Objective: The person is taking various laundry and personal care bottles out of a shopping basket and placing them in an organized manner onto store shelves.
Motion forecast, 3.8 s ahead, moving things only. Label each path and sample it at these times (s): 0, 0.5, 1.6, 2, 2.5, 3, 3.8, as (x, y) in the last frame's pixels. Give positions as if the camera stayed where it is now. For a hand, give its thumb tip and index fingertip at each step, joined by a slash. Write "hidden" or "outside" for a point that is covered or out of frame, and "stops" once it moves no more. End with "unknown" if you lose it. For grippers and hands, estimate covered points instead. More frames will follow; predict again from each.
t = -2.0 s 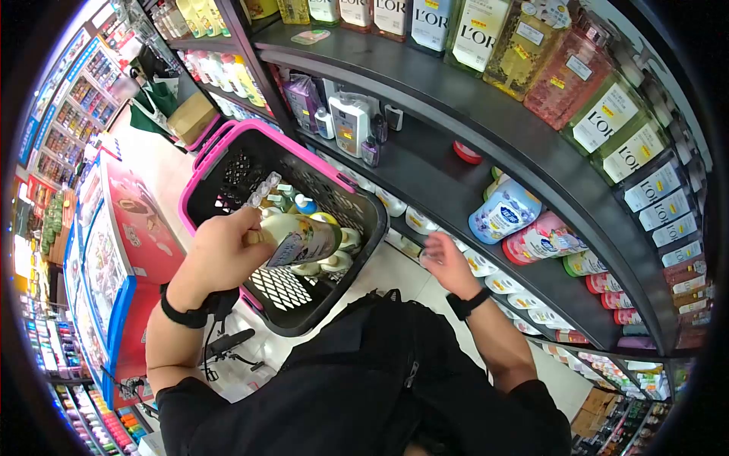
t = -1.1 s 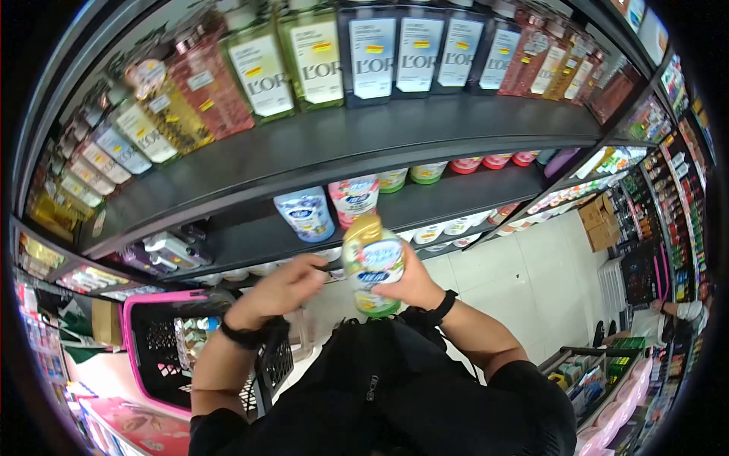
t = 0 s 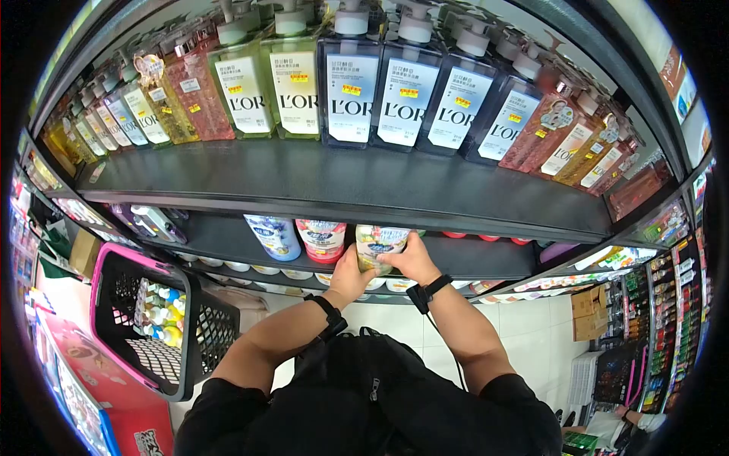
left hand: (377, 272)/(362, 248) (371, 271)/(357, 246) (368, 273)/(350, 247) (343, 308)/(346, 293) (166, 309)/(171, 298) (188, 331)/(186, 322) (200, 335)/(199, 325)
right hand: (377, 259)/(388, 227) (379, 270)/(384, 245) (377, 265)/(386, 242) (378, 265)/(385, 247) (360, 325)/(364, 314) (344, 343)/(354, 340) (353, 368)/(360, 364)

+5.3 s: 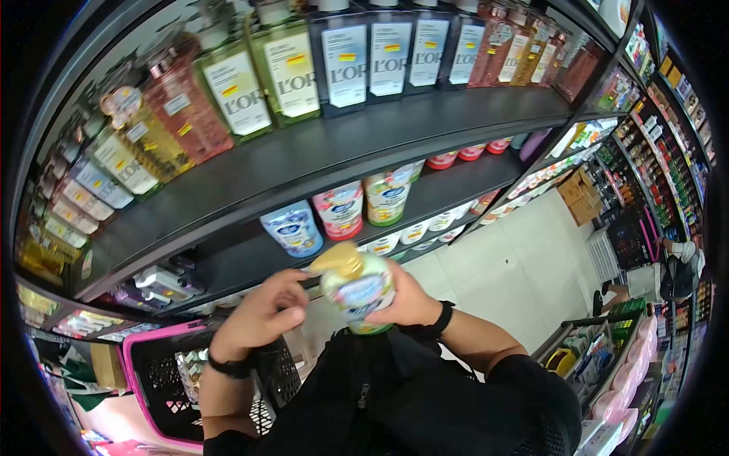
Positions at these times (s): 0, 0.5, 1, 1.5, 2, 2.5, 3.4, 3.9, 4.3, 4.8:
green floral pump bottle: (358, 291) (445, 205) (434, 187) (429, 184) stops
green floral pump bottle: (253, 348) (253, 348) (253, 348) (253, 348) (253, 348) (253, 348) (253, 348) (252, 346) (254, 350) (226, 353)
left hand: (304, 315)/(306, 278) (445, 252)/(428, 224) (434, 213)/(412, 205) (431, 207)/(407, 209) (426, 207)/(405, 207) (422, 237)/(401, 232) (216, 363)/(210, 357) (244, 360)/(238, 354) (252, 348)/(242, 345) (212, 361)/(203, 360)
right hand: (366, 320)/(362, 265) (448, 227)/(451, 191) (435, 194)/(433, 165) (434, 197)/(429, 176) (434, 202)/(429, 178) (433, 201)/(428, 177) (426, 303)/(429, 295) (410, 307)/(415, 298) (422, 328)/(430, 321) (361, 297)/(361, 284)

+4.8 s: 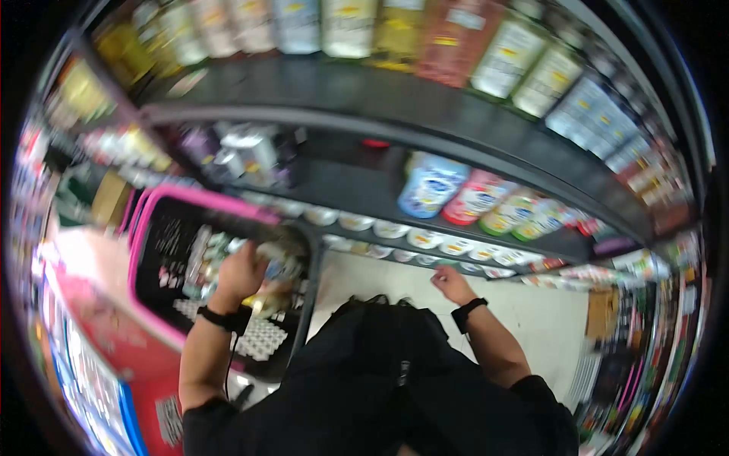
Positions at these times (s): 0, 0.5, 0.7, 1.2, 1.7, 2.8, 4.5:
green floral pump bottle: (277, 260) (268, 311) (310, 305) (477, 278) (559, 264) (563, 236) (566, 230)
left hand: (265, 260)/(253, 254) (245, 328)/(222, 310) (294, 316)/(277, 291) (453, 320)/(470, 285) (530, 296)/(531, 274) (552, 253)/(537, 237) (440, 293)/(423, 287)
right hand: (431, 280)/(436, 269) (300, 338)/(272, 262) (329, 337)/(315, 266) (472, 305)/(494, 261) (564, 276)/(572, 258) (567, 243)/(576, 222) (489, 336)/(489, 330)

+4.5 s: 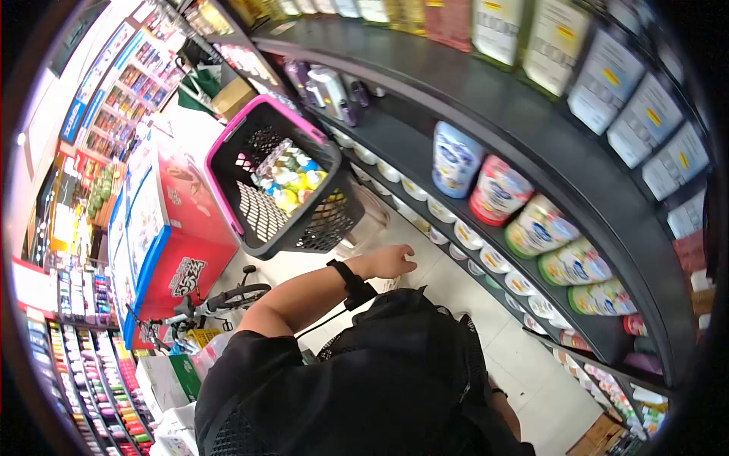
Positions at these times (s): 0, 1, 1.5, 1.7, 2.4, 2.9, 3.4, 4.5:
green floral pump bottle: hidden (301, 210) (299, 207) (277, 191) (268, 154) (481, 314) (585, 363) (620, 338)
left hand: (417, 268)/(411, 256) (296, 214)/(296, 211) (293, 208)/(293, 203) (276, 189)/(271, 185) (255, 155)/(246, 143) (416, 318)/(471, 301) (534, 366)/(558, 355) (596, 340)/(603, 314)
right hand: (476, 374)/(481, 370) (447, 343)/(456, 343) (440, 315)/(448, 315) (435, 272)/(445, 266) (297, 209)/(319, 154) (439, 325)/(502, 311) (560, 375)/(593, 350) (612, 343)/(624, 325)

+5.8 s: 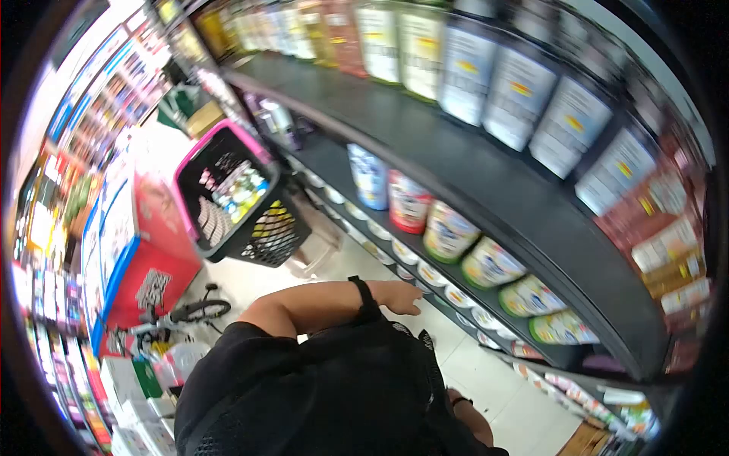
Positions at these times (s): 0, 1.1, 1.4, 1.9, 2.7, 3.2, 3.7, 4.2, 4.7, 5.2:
pale pink pump bottle: hidden hidden hidden hidden (254, 213) (207, 175) (197, 171) (365, 283) (489, 377) (575, 376)
left hand: (419, 315)/(418, 298) (250, 212)/(251, 210) (261, 211)/(261, 210) (260, 213)/(259, 211) (253, 210)/(253, 209) (206, 172)/(204, 172) (185, 149)/(184, 159) (255, 174)/(269, 176) (441, 359)/(480, 340) (540, 396)/(559, 371)
right hand: (434, 393)/(440, 393) (406, 349)/(411, 351) (397, 317)/(402, 319) (406, 338)/(412, 337) (374, 327)/(382, 326) (254, 195)/(258, 179) (204, 192)/(219, 174) (372, 289)/(390, 284) (499, 393)/(511, 370) (579, 381)/(584, 370)

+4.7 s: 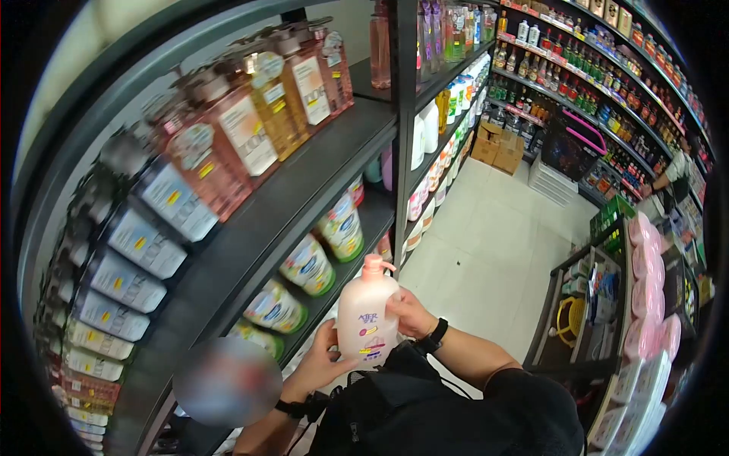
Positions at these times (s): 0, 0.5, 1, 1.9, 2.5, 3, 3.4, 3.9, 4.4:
pale pink pump bottle: (368, 315) (385, 210) (380, 191) stops
left hand: (357, 360)/(340, 323) (406, 241)/(383, 226) (375, 210)/(373, 203) (371, 207)/(359, 204) (386, 227)/(378, 223) (369, 283)/(367, 285) (352, 422)/(352, 429) outside outside
right hand: (388, 299)/(369, 287) (393, 201)/(385, 196) (385, 211)/(387, 183) (385, 205)/(390, 181) (389, 210)/(392, 183) (395, 229)/(391, 205) (468, 303)/(469, 297) (394, 340)/(385, 341) (385, 389)/(380, 383)

